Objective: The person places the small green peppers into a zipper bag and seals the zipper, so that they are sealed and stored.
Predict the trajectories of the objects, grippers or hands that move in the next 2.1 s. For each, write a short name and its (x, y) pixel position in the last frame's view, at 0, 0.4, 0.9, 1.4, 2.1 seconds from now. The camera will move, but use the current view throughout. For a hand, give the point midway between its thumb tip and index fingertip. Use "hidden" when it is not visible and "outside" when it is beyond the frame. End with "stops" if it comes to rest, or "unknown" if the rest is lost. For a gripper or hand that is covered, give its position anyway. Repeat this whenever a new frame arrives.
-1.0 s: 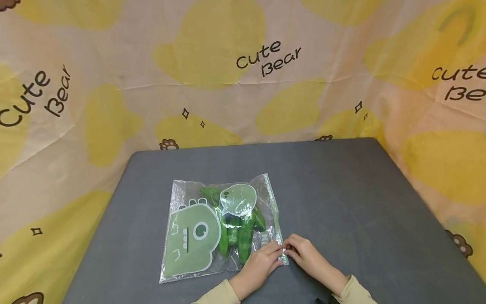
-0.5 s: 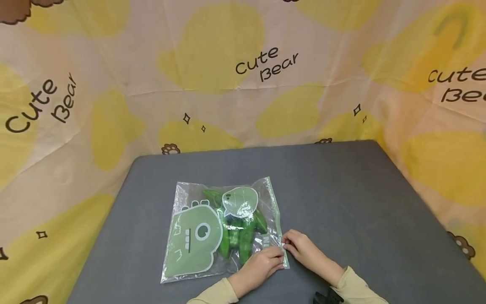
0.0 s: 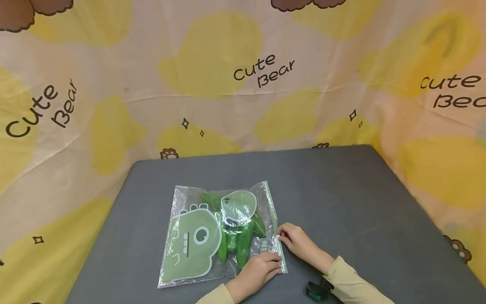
right hand: (275, 237) (273, 227) (271, 217) (268, 205) unknown

